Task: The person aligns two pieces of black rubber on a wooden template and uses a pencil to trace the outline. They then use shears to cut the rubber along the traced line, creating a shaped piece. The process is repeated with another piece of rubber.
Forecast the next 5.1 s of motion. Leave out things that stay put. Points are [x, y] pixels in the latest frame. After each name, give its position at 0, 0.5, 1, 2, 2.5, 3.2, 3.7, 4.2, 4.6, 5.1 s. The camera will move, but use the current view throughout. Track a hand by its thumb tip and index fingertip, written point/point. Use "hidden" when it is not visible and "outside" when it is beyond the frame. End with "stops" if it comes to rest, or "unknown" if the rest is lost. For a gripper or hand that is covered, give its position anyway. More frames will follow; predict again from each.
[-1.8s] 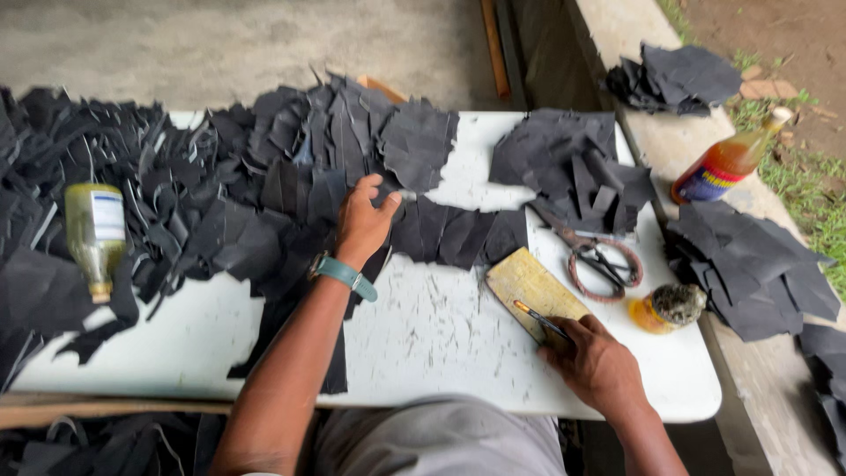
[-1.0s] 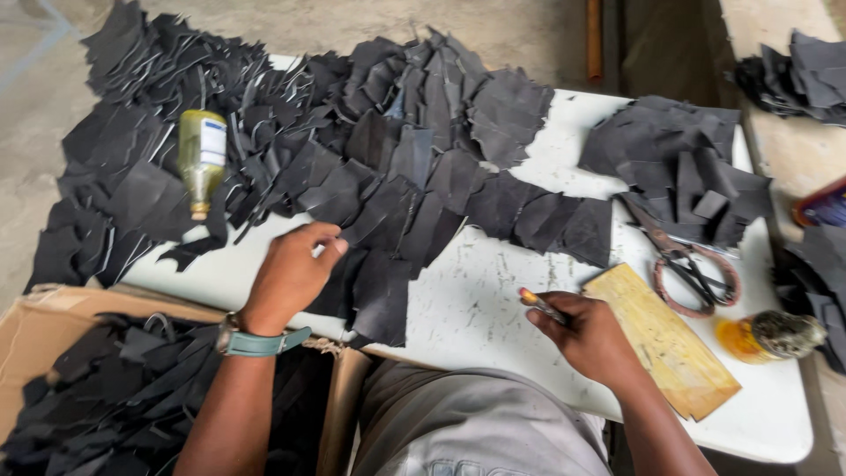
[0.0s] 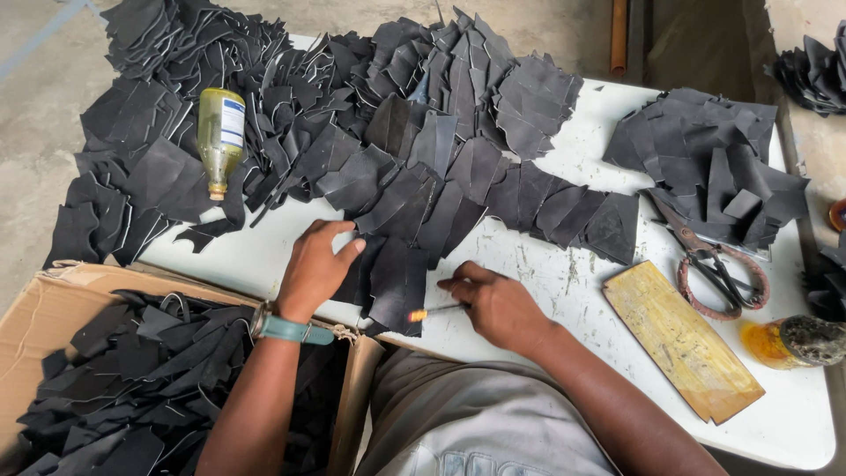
pencil with orange end: [442, 311] [445, 318] [488, 257] [453, 223] [580, 180] [640, 191] stops
black rubber patchwork piece: [383, 280] [383, 280] [384, 284] [348, 269] [480, 242] [537, 288] [561, 294] [558, 300] [579, 294] [559, 275]
left hand: [360, 245]/[350, 225] [363, 244]/[352, 229] [375, 292]/[374, 288] [338, 283]/[330, 279] [467, 263]/[460, 261] [516, 277]/[490, 271] [536, 293]/[532, 266] [543, 294]/[524, 266] [549, 278]/[577, 246] [496, 245]/[514, 212]
right hand: [467, 305]/[443, 286] [472, 318]/[449, 291] [471, 289]/[462, 278] [446, 266]/[434, 244] [581, 214]/[566, 203] [646, 332]/[654, 295] [602, 324]/[612, 292] [587, 332]/[598, 292] [680, 306]/[617, 253] [629, 299]/[614, 269]

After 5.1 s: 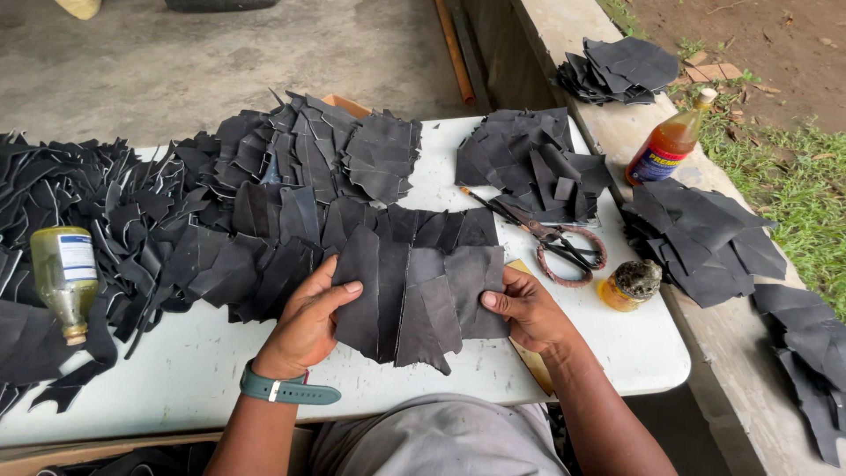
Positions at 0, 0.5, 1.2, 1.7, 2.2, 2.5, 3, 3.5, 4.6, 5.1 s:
yellow wooden template: [535, 346] [535, 346] [535, 346] [535, 346] [535, 346] [535, 346] [513, 307] [412, 309] [386, 296] [382, 310]
black rubber patchwork piece: [418, 296] [422, 302] [417, 305] [426, 307] [434, 309] [435, 312] [420, 318] [369, 319] [389, 347] [395, 357]
left hand: [355, 287]/[368, 250] [364, 299]/[367, 275] [346, 289]/[360, 283] [352, 295]/[356, 279] [362, 301]/[370, 290] [368, 306]/[378, 300] [373, 321]/[368, 294] [330, 287]/[354, 287] stops
right hand: [486, 297]/[471, 274] [492, 296]/[480, 278] [502, 283]/[489, 278] [510, 286]/[503, 277] [513, 285]/[504, 281] [503, 289]/[499, 278] [553, 372]/[567, 297] [493, 369]/[461, 317] [473, 351]/[435, 298] [468, 362]/[423, 316]

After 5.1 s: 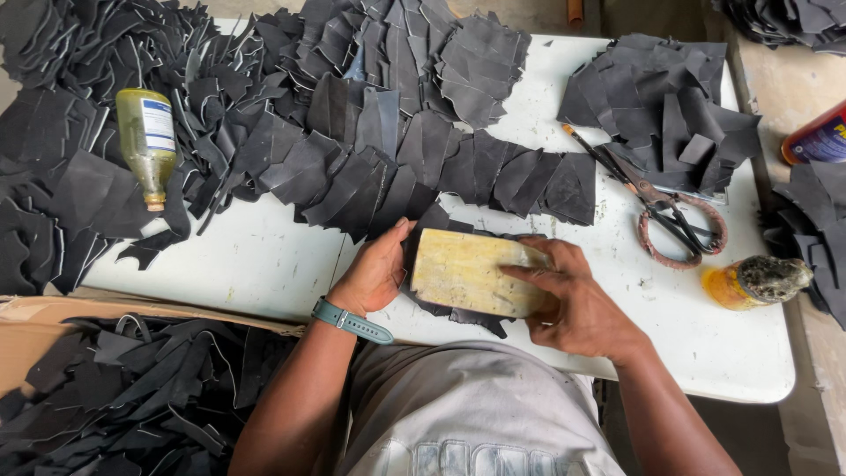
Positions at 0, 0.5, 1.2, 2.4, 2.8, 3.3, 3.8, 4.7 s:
yellow wooden template: [486, 272] [479, 278] [505, 257] [499, 262] [503, 257] [512, 257] [514, 268] [664, 302]
black rubber patchwork piece: [463, 307] [460, 237] [491, 202] [485, 212] [488, 206] [477, 298] [469, 305] [475, 284]
left hand: [403, 222]/[436, 226] [437, 267]/[439, 226] [433, 232]/[433, 189] [433, 249]/[443, 222] [448, 242]/[448, 215] [440, 249]/[448, 230] [437, 276]/[448, 237] [446, 245]/[454, 240]
right hand: [543, 331]/[503, 272] [528, 332]/[488, 274] [584, 258]/[537, 232] [548, 256]/[540, 236] [555, 255]/[549, 236] [547, 256]/[546, 236] [535, 319]/[530, 244] [467, 254]/[465, 243]

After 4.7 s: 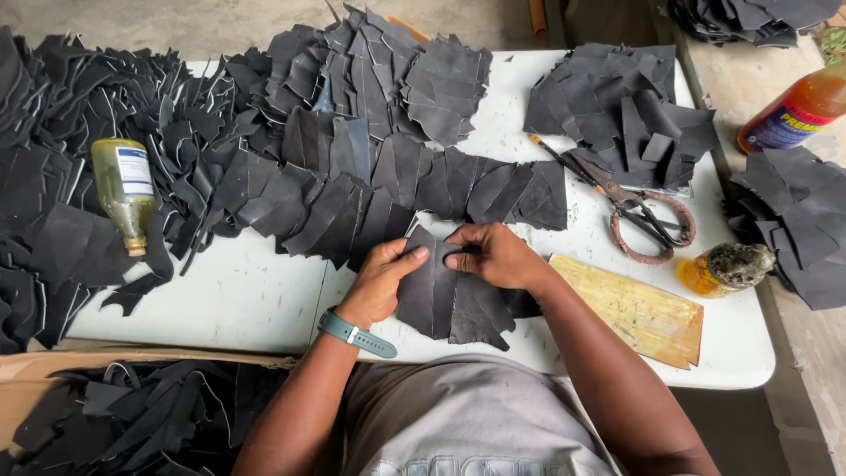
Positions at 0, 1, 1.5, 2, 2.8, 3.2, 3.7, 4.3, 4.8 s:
black rubber patchwork piece: [459, 294] [455, 285] [465, 291] [466, 295] [460, 300] [462, 217] [494, 211] [502, 218] [498, 219]
left hand: [426, 258]/[434, 251] [427, 267]/[426, 244] [450, 259]/[448, 238] [455, 253]/[444, 246] [450, 277]/[450, 246] [456, 219]/[459, 197] [486, 235]/[486, 190] [487, 248]/[485, 192] [480, 240]/[477, 197]
right hand: [448, 264]/[445, 253] [467, 269]/[470, 216] [467, 269]/[470, 261] [469, 256]/[474, 245] [457, 286]/[474, 278] [518, 338]/[494, 326] [532, 236]/[512, 218] [520, 242]/[513, 222] [515, 245]/[514, 223]

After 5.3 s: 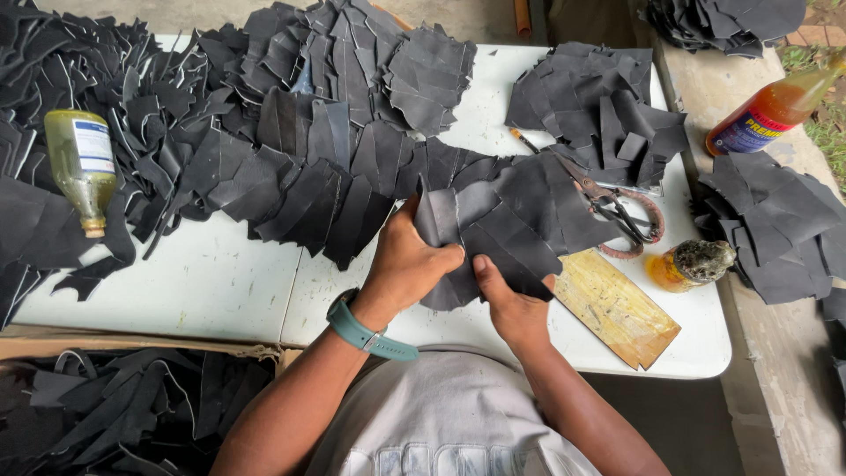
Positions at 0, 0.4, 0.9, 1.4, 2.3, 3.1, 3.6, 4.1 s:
black rubber patchwork piece: [500, 231] [475, 213] [501, 204] [483, 213] [491, 222] [490, 219] [490, 232] [473, 269]
left hand: [456, 248]/[445, 213] [462, 265]/[463, 235] [467, 274]/[469, 233] [465, 268]/[460, 238] [465, 269]/[456, 244] [473, 250]/[468, 239] [446, 254]/[437, 222] [443, 307]/[450, 266]
right hand: [477, 260]/[482, 255] [496, 231]/[491, 216] [496, 265]/[493, 255] [492, 266]/[492, 237] [480, 276]/[486, 267] [488, 259]/[495, 244] [497, 265]/[493, 261] [466, 277]/[463, 273]

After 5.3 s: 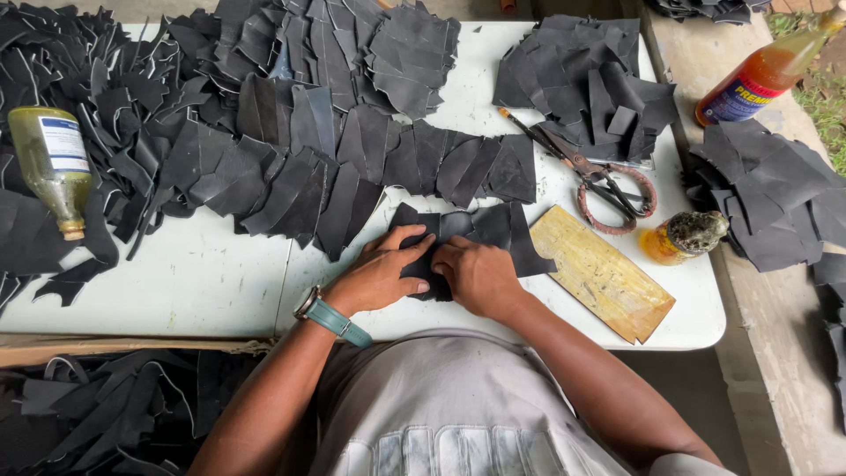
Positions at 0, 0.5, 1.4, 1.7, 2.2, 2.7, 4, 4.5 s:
black rubber patchwork piece: [463, 241] [455, 265] [453, 276] [455, 266] [460, 262] [464, 260] [457, 270] [453, 271]
left hand: [425, 290]/[432, 239] [424, 285]/[428, 237] [421, 290]/[427, 238] [422, 292]/[428, 239] [421, 291]/[427, 239] [422, 289]/[429, 237] [420, 289]/[424, 241] [420, 290]/[423, 259]
right hand: [440, 267]/[441, 267] [449, 237]/[447, 237] [446, 262]/[443, 263] [446, 267]/[442, 273] [440, 281]/[441, 284] [445, 322]/[443, 322] [444, 241]/[441, 240] [449, 224]/[449, 224]

